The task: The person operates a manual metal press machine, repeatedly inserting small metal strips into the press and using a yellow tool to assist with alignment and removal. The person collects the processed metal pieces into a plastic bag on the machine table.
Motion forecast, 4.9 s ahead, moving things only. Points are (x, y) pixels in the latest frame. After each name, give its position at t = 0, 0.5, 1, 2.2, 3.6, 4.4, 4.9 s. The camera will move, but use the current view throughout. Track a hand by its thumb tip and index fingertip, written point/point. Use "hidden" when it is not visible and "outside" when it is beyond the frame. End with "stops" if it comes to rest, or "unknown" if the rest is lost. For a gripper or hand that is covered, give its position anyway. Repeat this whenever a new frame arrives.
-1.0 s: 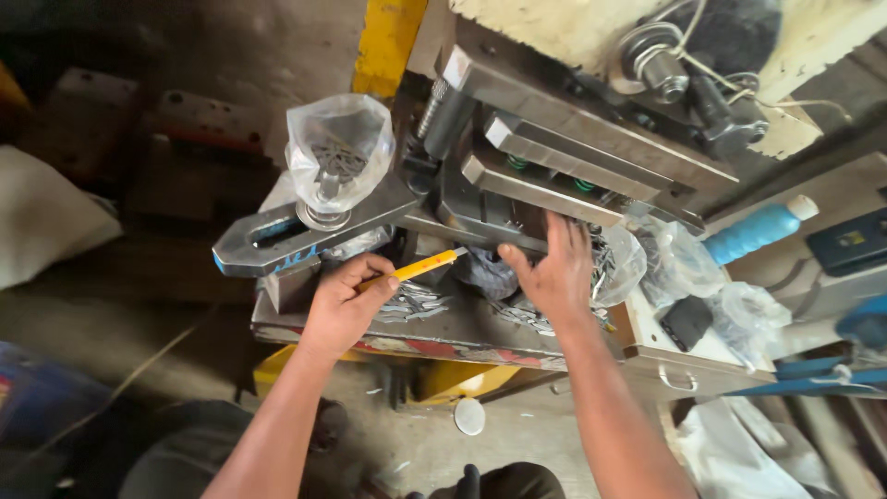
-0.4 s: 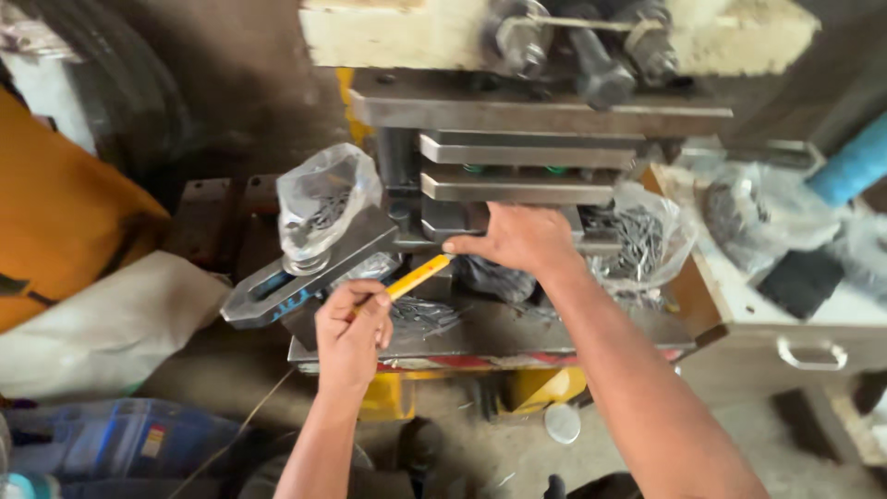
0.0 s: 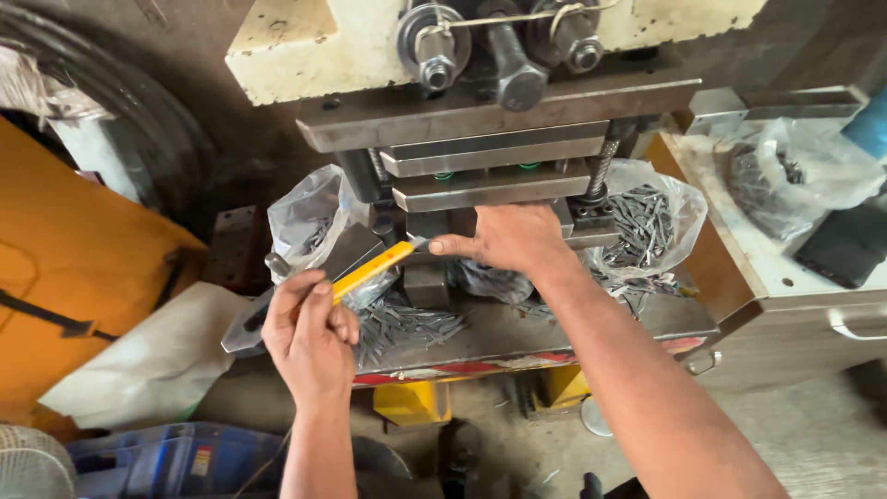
yellow utility knife: (366, 272) (397, 227) (404, 237) (334, 363) (436, 232) (446, 417) (460, 441)
left hand: (323, 286)/(322, 277) (383, 231)/(389, 229) (381, 251)/(386, 245) (326, 396)/(327, 386) (425, 252)/(430, 247) (425, 446)/(431, 437) (446, 441)/(453, 437)
right hand: (429, 257)/(454, 195) (430, 263)/(450, 176) (431, 254)/(447, 184) (372, 257)/(361, 240) (440, 260)/(465, 199) (436, 263)/(441, 218) (450, 234)/(449, 231)

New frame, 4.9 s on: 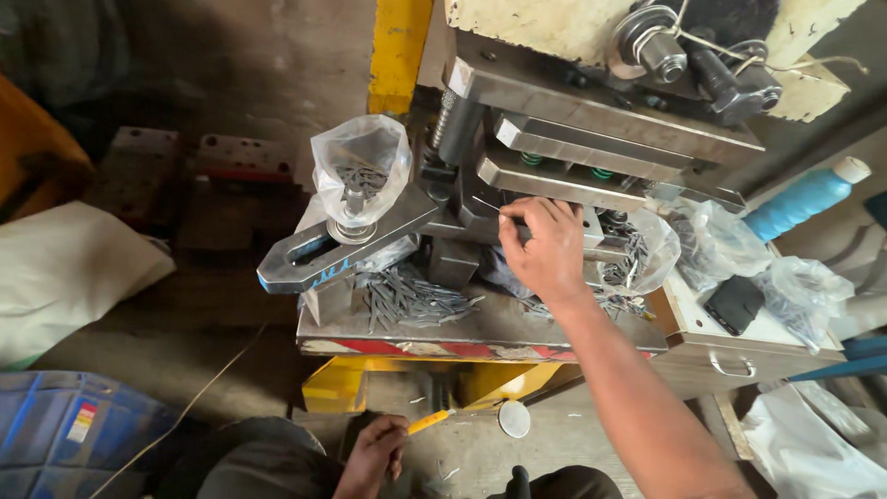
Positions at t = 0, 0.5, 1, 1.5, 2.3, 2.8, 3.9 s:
small metal strip: hidden hidden hidden hidden hidden (455, 323) (525, 218)
left hand: (410, 421)/(417, 418) (408, 419)/(411, 414) (409, 421)/(414, 418) (409, 423)/(415, 420) (403, 439)/(409, 435) (407, 441)/(411, 436) (415, 426)/(419, 420)
right hand: (505, 220)/(508, 217) (485, 229)/(489, 213) (480, 239)/(501, 174) (481, 234)/(507, 172) (502, 254)/(513, 222) (469, 327)/(465, 316) (536, 249)/(536, 234)

